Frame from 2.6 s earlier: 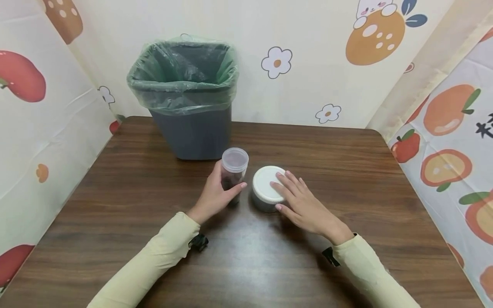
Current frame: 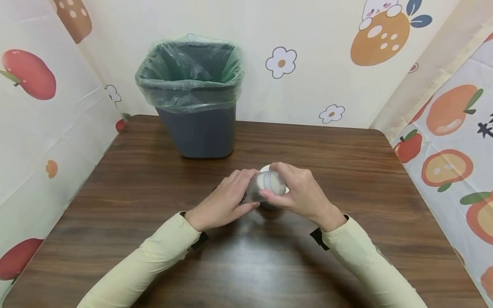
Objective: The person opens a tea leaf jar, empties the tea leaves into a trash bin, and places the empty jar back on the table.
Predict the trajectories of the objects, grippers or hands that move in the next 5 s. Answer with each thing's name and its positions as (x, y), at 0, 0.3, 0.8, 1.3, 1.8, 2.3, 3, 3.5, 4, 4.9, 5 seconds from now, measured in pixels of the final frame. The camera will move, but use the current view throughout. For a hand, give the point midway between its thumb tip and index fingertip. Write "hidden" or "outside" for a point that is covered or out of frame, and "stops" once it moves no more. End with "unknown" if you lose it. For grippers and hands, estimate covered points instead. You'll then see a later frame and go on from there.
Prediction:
right hand: (267, 183) (267, 185) (266, 193) (268, 187) (269, 184) (268, 191) (269, 194) (270, 186) (266, 187) (271, 175) (270, 176)

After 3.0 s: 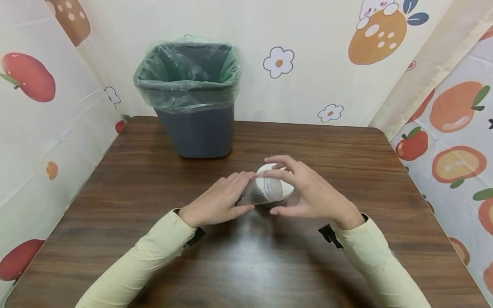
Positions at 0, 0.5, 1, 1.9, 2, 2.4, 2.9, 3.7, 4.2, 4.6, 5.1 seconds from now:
right hand: (266, 193) (267, 185) (264, 186) (268, 174) (267, 176) (265, 186) (267, 189) (270, 181) (265, 189) (266, 192) (267, 184)

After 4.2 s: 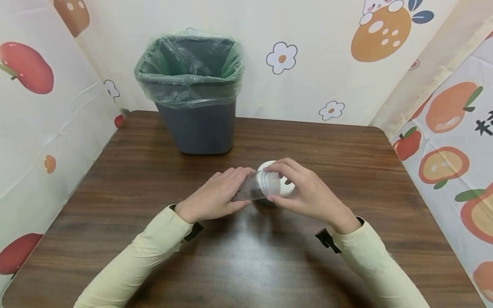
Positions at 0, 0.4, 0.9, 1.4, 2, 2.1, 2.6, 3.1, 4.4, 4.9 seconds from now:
clear plastic tea jar: (248, 187) (248, 188) (248, 188) (248, 189) (246, 189) (246, 188) (245, 188) (244, 187) (240, 186) (228, 175)
translucent round jar lid: (272, 183) (272, 185) (273, 183) (275, 185) (284, 179) (290, 174) (316, 166) (318, 177) (318, 181) (318, 182)
left hand: (252, 189) (251, 188) (252, 189) (252, 191) (249, 190) (248, 190) (247, 189) (247, 190) (242, 188) (229, 178)
right hand: (268, 186) (269, 189) (270, 181) (270, 188) (280, 180) (286, 174) (313, 164) (317, 176) (318, 173) (307, 127)

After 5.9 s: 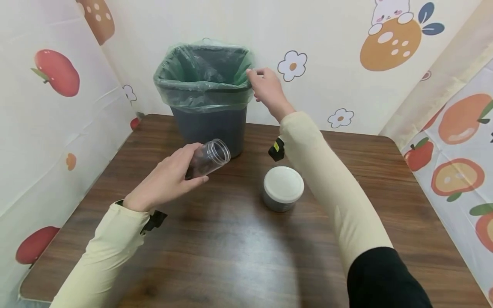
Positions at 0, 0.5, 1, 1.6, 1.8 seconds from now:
clear plastic tea jar: (203, 160) (198, 150) (181, 108) (152, 64) (154, 56)
left hand: (204, 164) (198, 154) (184, 111) (160, 60) (159, 51)
right hand: (250, 70) (246, 76) (247, 76) (248, 79) (251, 79)

